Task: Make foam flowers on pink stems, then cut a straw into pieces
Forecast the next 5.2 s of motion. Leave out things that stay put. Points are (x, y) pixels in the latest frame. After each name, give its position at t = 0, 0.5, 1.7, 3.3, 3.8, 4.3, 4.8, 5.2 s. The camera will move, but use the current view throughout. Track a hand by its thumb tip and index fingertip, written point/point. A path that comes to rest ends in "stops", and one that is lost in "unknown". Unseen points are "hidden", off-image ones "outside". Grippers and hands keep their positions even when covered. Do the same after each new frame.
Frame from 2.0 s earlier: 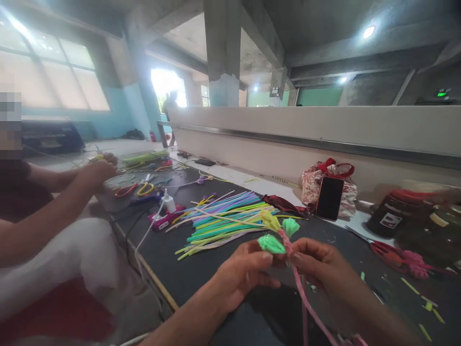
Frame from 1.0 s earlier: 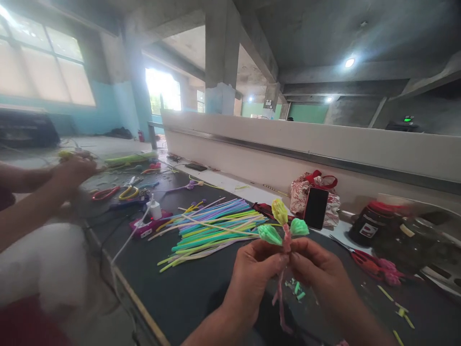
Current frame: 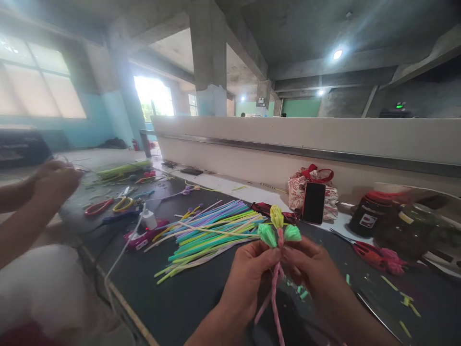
yellow and green flower sprig on pink stems: (280, 242) (286, 246) (285, 246) (296, 227) (304, 232) (298, 230) (288, 228) (281, 226)
left hand: (282, 251)/(284, 256) (284, 257)/(285, 260) (286, 256)/(282, 263) (301, 240)/(300, 240) (310, 241)/(306, 240) (302, 239)/(299, 236) (291, 237)/(287, 237) (289, 233)/(282, 230)
right hand: (282, 249)/(276, 245) (283, 257)/(283, 257) (281, 253)/(277, 250) unknown

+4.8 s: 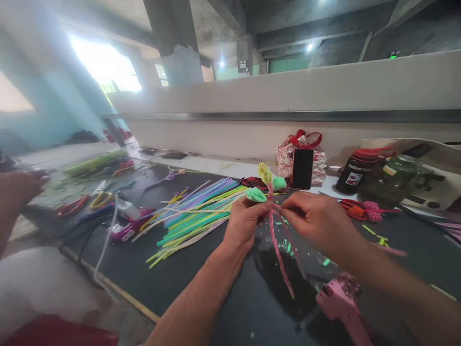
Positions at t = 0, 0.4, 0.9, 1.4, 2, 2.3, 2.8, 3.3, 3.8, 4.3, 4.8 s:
yellow and green flower sprig on pink stems: (271, 198) (264, 196) (257, 195) (262, 198) (259, 194) (259, 194) (263, 201) (261, 198) (264, 200) (262, 202) (260, 203)
left hand: (274, 205)/(270, 207) (271, 202)/(265, 201) (262, 202)/(260, 201) (269, 207)/(263, 203) (265, 202)/(261, 200) (264, 202)/(262, 201) (268, 209)/(273, 206) (267, 209)/(269, 208) (270, 208)/(271, 205) (268, 208)/(273, 208) (265, 214)/(272, 214)
right hand: (284, 210)/(280, 214) (275, 220)/(268, 219) (286, 206)/(286, 210) (270, 212)/(271, 223) (266, 208)/(269, 218) (263, 211)/(271, 223) (269, 216)/(275, 228) (266, 216)/(278, 229) (268, 218)/(282, 229) (278, 230)/(266, 233) (276, 230)/(262, 237)

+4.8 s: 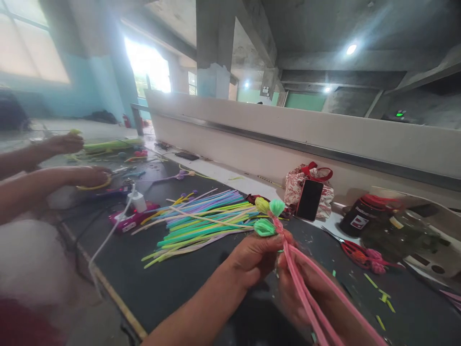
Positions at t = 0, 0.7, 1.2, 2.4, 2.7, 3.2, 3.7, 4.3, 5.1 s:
left hand: (287, 241)/(289, 243) (285, 240)/(288, 243) (292, 241)/(289, 240) (292, 245)/(287, 242) (288, 238)/(286, 243) (291, 245)/(285, 243) (290, 246)/(284, 242) (280, 230)/(274, 228) (280, 233)/(278, 232)
right hand: (292, 260)/(275, 264) (282, 250)/(275, 268) (297, 250)/(305, 262) (292, 252)/(300, 268) (291, 247)/(298, 263) (292, 245)/(294, 258) (302, 255)/(300, 258) (291, 275)/(281, 279) (297, 255)/(295, 268)

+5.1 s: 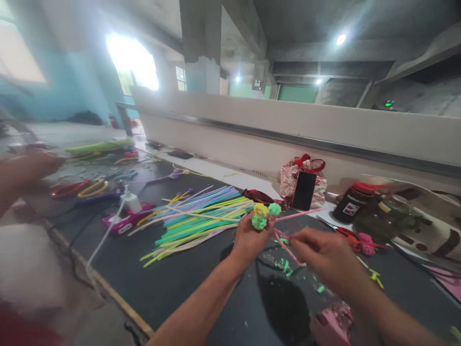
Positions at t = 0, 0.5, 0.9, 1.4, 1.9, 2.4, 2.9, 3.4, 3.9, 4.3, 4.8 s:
yellow and green flower sprig on pink stems: (272, 223) (267, 214) (278, 228) (261, 214) (267, 218) (274, 224) (273, 216) (270, 214) (271, 213) (271, 210) (278, 213)
left hand: (276, 223)/(274, 223) (276, 223)/(273, 222) (289, 235)/(284, 235) (269, 215)/(264, 214) (276, 222)/(271, 222) (285, 235)/(280, 230) (275, 222)/(276, 218) (278, 224)/(280, 225) (276, 218)/(278, 216) (279, 220)/(279, 224) (281, 225)/(287, 225)
right hand: (293, 242)/(291, 255) (302, 263)/(301, 272) (293, 242)/(301, 256) (282, 258)/(270, 253) (296, 229)/(290, 231) (292, 235)/(292, 242) (280, 228)/(287, 243) (278, 229)/(286, 244) (282, 226)/(292, 241) (279, 223)/(277, 224) (277, 220)/(276, 213)

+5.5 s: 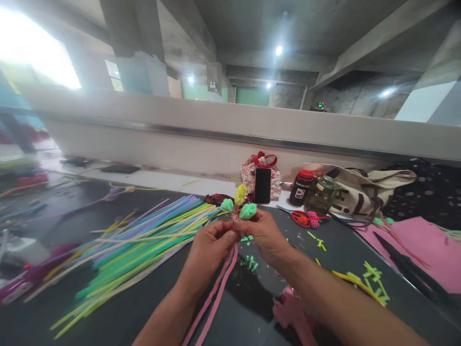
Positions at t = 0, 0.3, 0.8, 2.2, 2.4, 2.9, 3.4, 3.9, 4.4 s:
yellow and green flower sprig on pink stems: (236, 219) (239, 220) (242, 221) (239, 235) (239, 236) (231, 231) (235, 227) (231, 230) (233, 225)
left hand: (240, 234)/(243, 230) (244, 234)/(246, 236) (248, 237)/(249, 235) (239, 233)/(241, 233) (239, 233)/(241, 234) (229, 223)/(232, 223) (231, 225)/(236, 227) (239, 234)/(237, 239) (237, 230)/(238, 228)
right hand: (233, 224)/(235, 219) (237, 228)/(240, 224) (241, 228)/(243, 224) (236, 243)/(238, 245) (235, 241)/(238, 245) (233, 241)/(232, 246) (237, 236)/(233, 234) (236, 239)/(233, 246) (239, 239)/(235, 234)

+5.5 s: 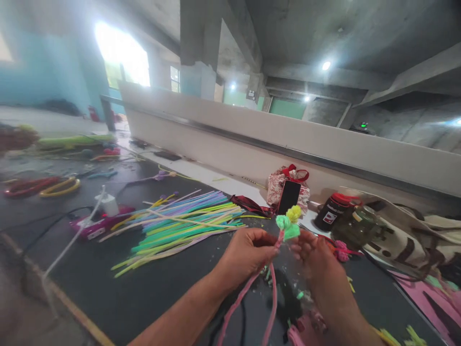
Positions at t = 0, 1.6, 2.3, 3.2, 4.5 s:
yellow and green flower sprig on pink stems: (280, 240) (283, 233) (278, 239) (274, 235) (290, 227)
left hand: (280, 254)/(283, 252) (297, 245)/(288, 244) (282, 244)/(280, 250) (283, 240)/(280, 247) (300, 228)/(296, 237)
right hand: (316, 235)/(300, 232) (287, 254)/(284, 258) (282, 254)/(282, 255) (279, 264)/(284, 251) (304, 246)/(301, 245)

